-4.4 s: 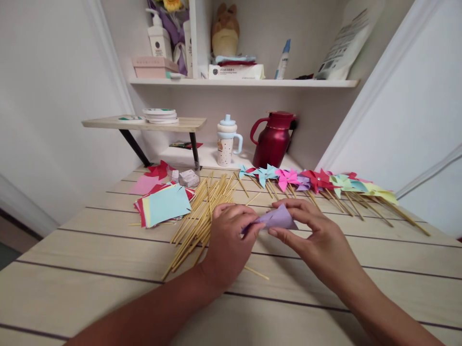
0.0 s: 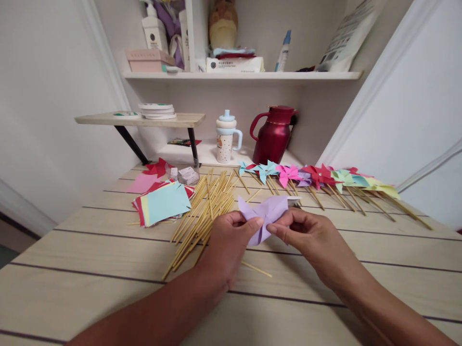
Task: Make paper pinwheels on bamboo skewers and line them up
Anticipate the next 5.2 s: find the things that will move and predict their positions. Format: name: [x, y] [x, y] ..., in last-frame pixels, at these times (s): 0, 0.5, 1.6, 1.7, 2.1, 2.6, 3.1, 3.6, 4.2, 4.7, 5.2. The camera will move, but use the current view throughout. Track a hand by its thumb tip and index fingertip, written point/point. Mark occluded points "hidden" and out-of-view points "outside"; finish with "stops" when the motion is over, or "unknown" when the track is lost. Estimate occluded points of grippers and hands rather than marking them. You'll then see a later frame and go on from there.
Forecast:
lavender paper pinwheel: [263, 217] [264, 218] [263, 218] [263, 218] [258, 211] [274, 220] [280, 227] [280, 214] [269, 220] [260, 218] [244, 203]
left hand: [266, 218]/[264, 216] [268, 220]/[267, 220] [268, 221]/[266, 219] [268, 221]/[267, 218] [253, 213]/[255, 214] [258, 222]/[267, 224] [265, 224]/[273, 224] [279, 226]/[261, 203] [273, 221]/[264, 213] [260, 215]/[259, 213] [243, 197]/[243, 195]
right hand: [268, 225]/[278, 236] [267, 225]/[280, 237] [267, 225]/[278, 238] [266, 226]/[277, 238] [289, 205]/[292, 189] [280, 222]/[275, 204] [283, 224]/[278, 227] [280, 215]/[282, 219] [273, 222]/[282, 234] [281, 211]/[277, 199] [276, 224]/[276, 200]

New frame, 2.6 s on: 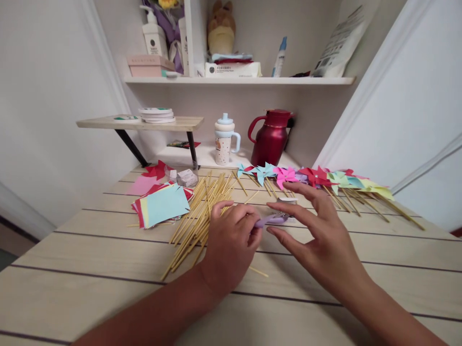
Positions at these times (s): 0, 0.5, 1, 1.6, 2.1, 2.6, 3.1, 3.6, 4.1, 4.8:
lavender paper pinwheel: [270, 221] [276, 228] [276, 216] [265, 221] [256, 220] [242, 205] [235, 205] [247, 190] [259, 200] [246, 206]
left hand: [255, 223]/[264, 225] [261, 226]/[269, 225] [275, 228]/[258, 205] [269, 222]/[261, 215] [257, 216]/[256, 215] [240, 200]/[240, 197] [236, 201]/[237, 199] [248, 188]/[246, 189] [258, 198]/[256, 198] [250, 202]/[247, 204]
right hand: [276, 223]/[270, 206] [279, 225]/[273, 228] [276, 216]/[277, 220] [269, 224]/[278, 235] [277, 212]/[273, 201] [272, 225]/[272, 202] [276, 215]/[282, 201] [271, 205]/[267, 202] [279, 204]/[275, 207] [269, 210]/[263, 207]

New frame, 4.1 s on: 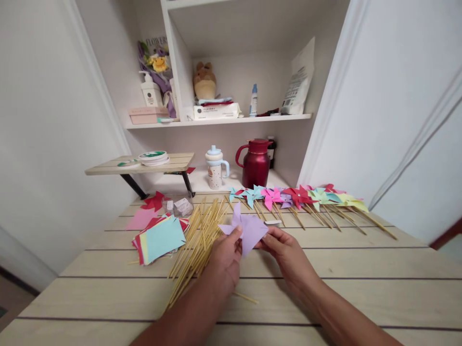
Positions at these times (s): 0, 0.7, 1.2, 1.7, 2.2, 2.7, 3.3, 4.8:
lavender paper pinwheel: [245, 229] [235, 235] [239, 235] [242, 235] stops
left hand: [245, 226]/[243, 226] [239, 231]/[237, 233] [242, 233]/[242, 235] [245, 234]/[244, 238] [247, 236]/[247, 237] [248, 236]/[247, 238] [248, 235]/[246, 235] [247, 236]/[246, 239]
right hand: [259, 233]/[258, 235] [253, 239]/[250, 235] [253, 243]/[250, 238] [253, 243]/[251, 239] [252, 244]/[250, 241] [252, 242]/[254, 231] [254, 243]/[252, 242] [251, 245]/[252, 249]

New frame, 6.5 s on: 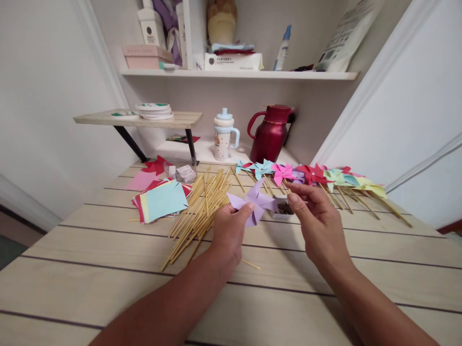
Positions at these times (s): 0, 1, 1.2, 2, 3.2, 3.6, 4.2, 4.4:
lavender paper pinwheel: [253, 203] [259, 207] [260, 208] [266, 205] [270, 208] [269, 209] [265, 206] [260, 204]
left hand: [257, 204]/[255, 205] [263, 207]/[261, 206] [263, 207]/[262, 208] [267, 204]/[260, 195] [269, 210]/[268, 208] [267, 208]/[267, 208] [266, 208]/[261, 204] [264, 206]/[260, 202]

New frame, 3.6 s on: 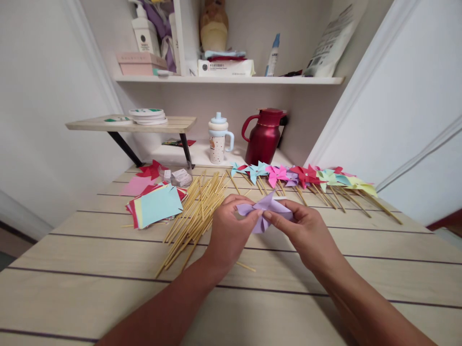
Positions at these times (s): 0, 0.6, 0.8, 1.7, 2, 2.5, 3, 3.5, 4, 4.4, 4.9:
lavender paper pinwheel: [262, 210] [258, 208] [254, 206] [226, 190] [238, 197] stops
left hand: [260, 210]/[260, 210] [259, 210]/[255, 206] [257, 208]/[254, 205] [228, 192]/[225, 191] [240, 200]/[236, 197] [242, 201]/[240, 201] [238, 201]/[236, 201] [241, 201]/[238, 202] stops
right hand: [263, 212]/[262, 212] [262, 213]/[263, 212] [273, 201]/[268, 200] [282, 204]/[280, 208] [281, 208]/[278, 212] [279, 203]/[278, 210] [279, 207]/[276, 212] [281, 206]/[278, 211] [280, 204]/[282, 210] [280, 210]/[277, 214] [283, 204]/[282, 211]

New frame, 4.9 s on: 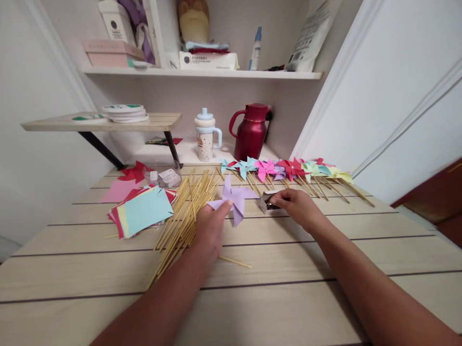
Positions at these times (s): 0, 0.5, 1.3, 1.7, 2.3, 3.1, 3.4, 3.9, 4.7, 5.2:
lavender paper pinwheel: [232, 198] [223, 194] [226, 195] [226, 195] [227, 195] stops
left hand: [235, 201]/[232, 200] [228, 197]/[221, 197] [229, 198]/[225, 198] [231, 198]/[225, 198] [230, 199]/[226, 198] [232, 200]/[227, 199] stops
right hand: [272, 198]/[272, 206] [250, 239]/[248, 247] [249, 242]/[251, 241] [251, 238]/[250, 243] [251, 247]/[255, 246] [252, 238]/[252, 241] [249, 238]/[252, 242] [247, 243]/[248, 247] [249, 246]/[248, 248] [247, 249]/[247, 248]

